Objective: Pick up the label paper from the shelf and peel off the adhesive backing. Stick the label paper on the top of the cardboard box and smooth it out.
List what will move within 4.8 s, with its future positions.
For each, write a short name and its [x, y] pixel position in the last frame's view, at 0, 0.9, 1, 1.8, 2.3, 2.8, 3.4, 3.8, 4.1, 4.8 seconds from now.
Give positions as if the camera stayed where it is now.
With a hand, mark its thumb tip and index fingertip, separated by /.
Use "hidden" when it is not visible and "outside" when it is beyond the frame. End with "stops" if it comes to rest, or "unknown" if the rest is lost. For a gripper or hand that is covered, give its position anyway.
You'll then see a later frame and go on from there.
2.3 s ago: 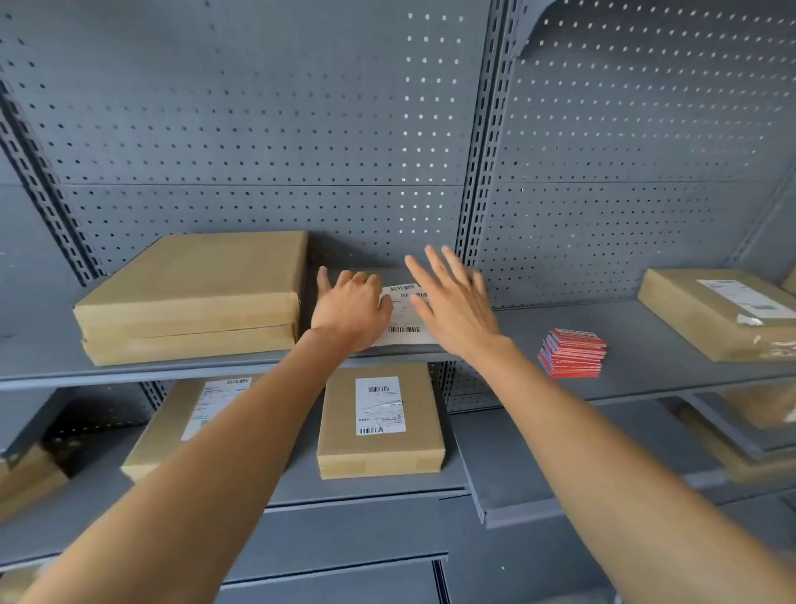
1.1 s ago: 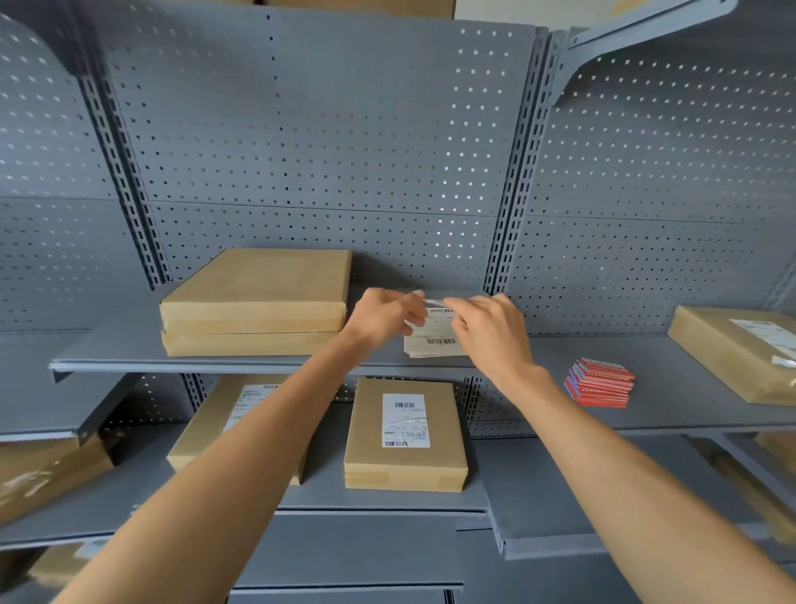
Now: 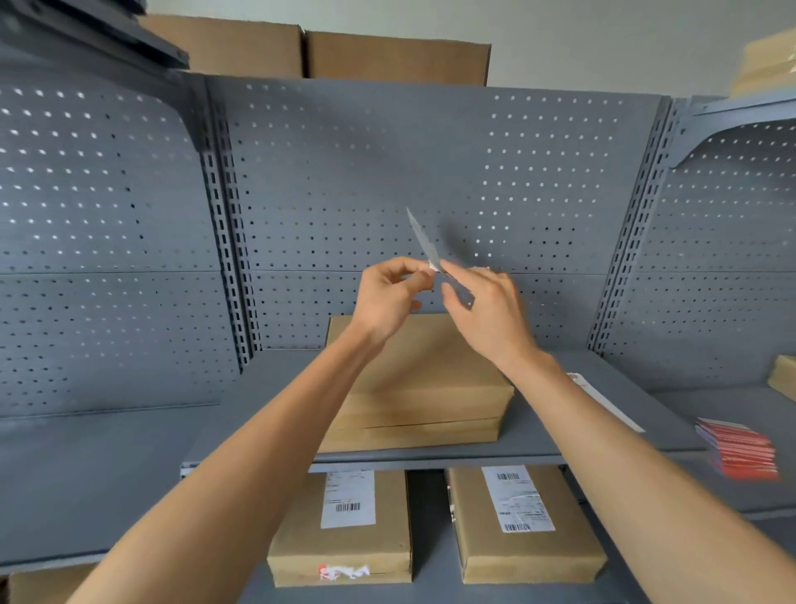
white printed shipping label: [423, 239] [412, 245] [414, 242] [450, 241] [445, 230] [424, 233] [426, 213] [429, 184] [421, 194] [408, 232]
translucent white backing paper: [424, 242] [401, 242] [396, 238] [389, 258] [324, 294] [301, 352] [325, 372] stops
left hand: [426, 272]/[434, 276] [395, 264]/[400, 276] [389, 269]/[393, 279] [332, 281]/[338, 287] [270, 315]/[276, 321] [270, 349]/[252, 361] [388, 212]/[393, 232] [405, 204]/[414, 221] [388, 208]/[399, 212] [367, 237]/[371, 265]
right hand: [448, 286]/[443, 263] [454, 254]/[442, 257] [461, 251]/[449, 254] [505, 229]/[509, 238] [513, 226]/[507, 235] [489, 225]/[473, 228] [470, 203]/[462, 208] [428, 230]/[426, 237] [430, 226]/[432, 219] [442, 232]/[436, 233]

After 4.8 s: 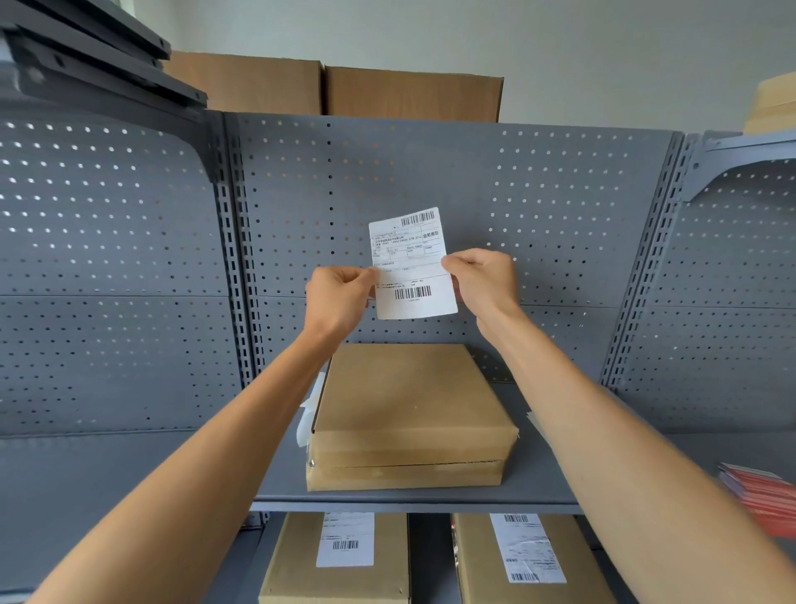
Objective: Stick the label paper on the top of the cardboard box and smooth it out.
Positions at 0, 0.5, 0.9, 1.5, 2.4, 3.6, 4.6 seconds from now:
white printed shipping label: [412, 264] [407, 344] [409, 371] [404, 380] stops
left hand: [370, 269]/[375, 296] [369, 340]/[355, 353] [372, 362]/[362, 380] [371, 370]/[357, 386] [384, 347]/[370, 354] [361, 352]/[366, 362] [367, 356]/[358, 372]
right hand: [446, 265]/[441, 265] [443, 345]/[452, 343] [449, 372]/[459, 369] [455, 375]/[455, 371] [407, 341]/[435, 344] [435, 346]/[436, 341] [433, 354]/[434, 345]

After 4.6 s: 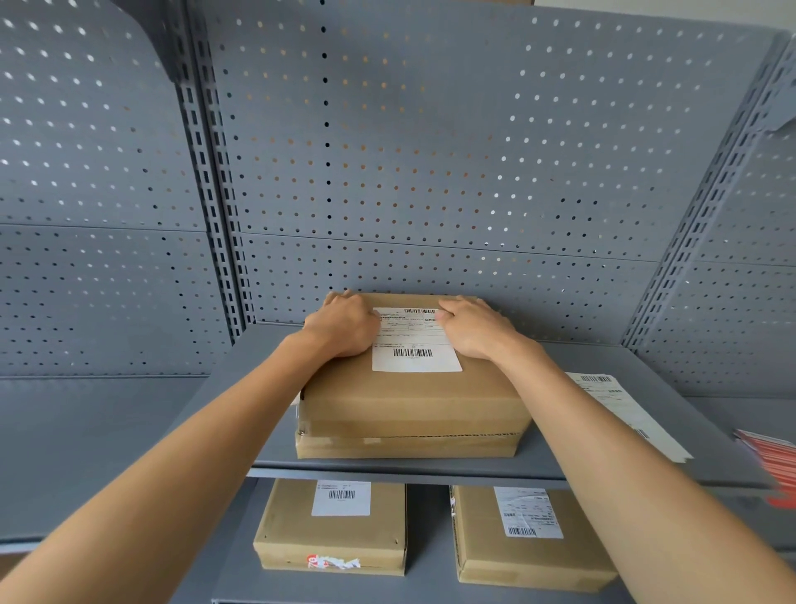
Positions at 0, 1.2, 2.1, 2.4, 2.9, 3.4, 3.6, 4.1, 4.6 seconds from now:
left hand: [367, 307]/[357, 325] [364, 316]/[357, 332] [375, 325]/[364, 343] [365, 325]/[360, 345] [402, 340]/[375, 333] [360, 336]/[354, 357] [389, 329]/[371, 349] [386, 351]/[379, 334] [381, 310]/[380, 306]
right hand: [442, 308]/[443, 296] [447, 317]/[446, 304] [449, 326]/[446, 309] [460, 327]/[448, 312] [418, 335]/[445, 324] [461, 340]/[451, 313] [442, 333]/[460, 297] [444, 353]/[443, 319] [448, 320]/[445, 302]

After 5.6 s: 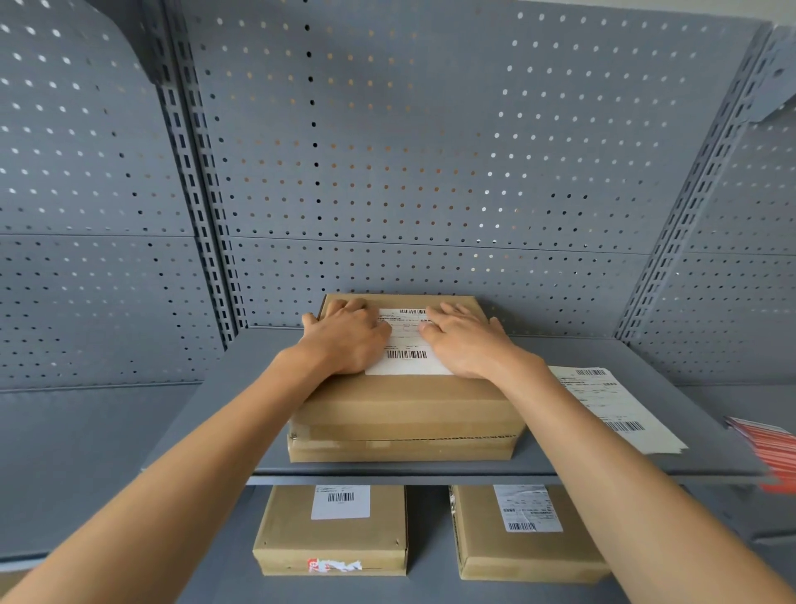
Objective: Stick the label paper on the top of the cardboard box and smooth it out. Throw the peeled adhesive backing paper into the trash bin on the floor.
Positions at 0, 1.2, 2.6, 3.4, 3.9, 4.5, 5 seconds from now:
translucent white backing paper: [263, 397] [263, 397] [173, 315] outside outside outside outside
left hand: [379, 321]/[372, 334] [315, 286]/[312, 271] [178, 305]/[188, 300] outside outside outside outside
right hand: [425, 319]/[429, 302] [344, 304]/[352, 289] [262, 301]/[249, 252] outside outside outside outside

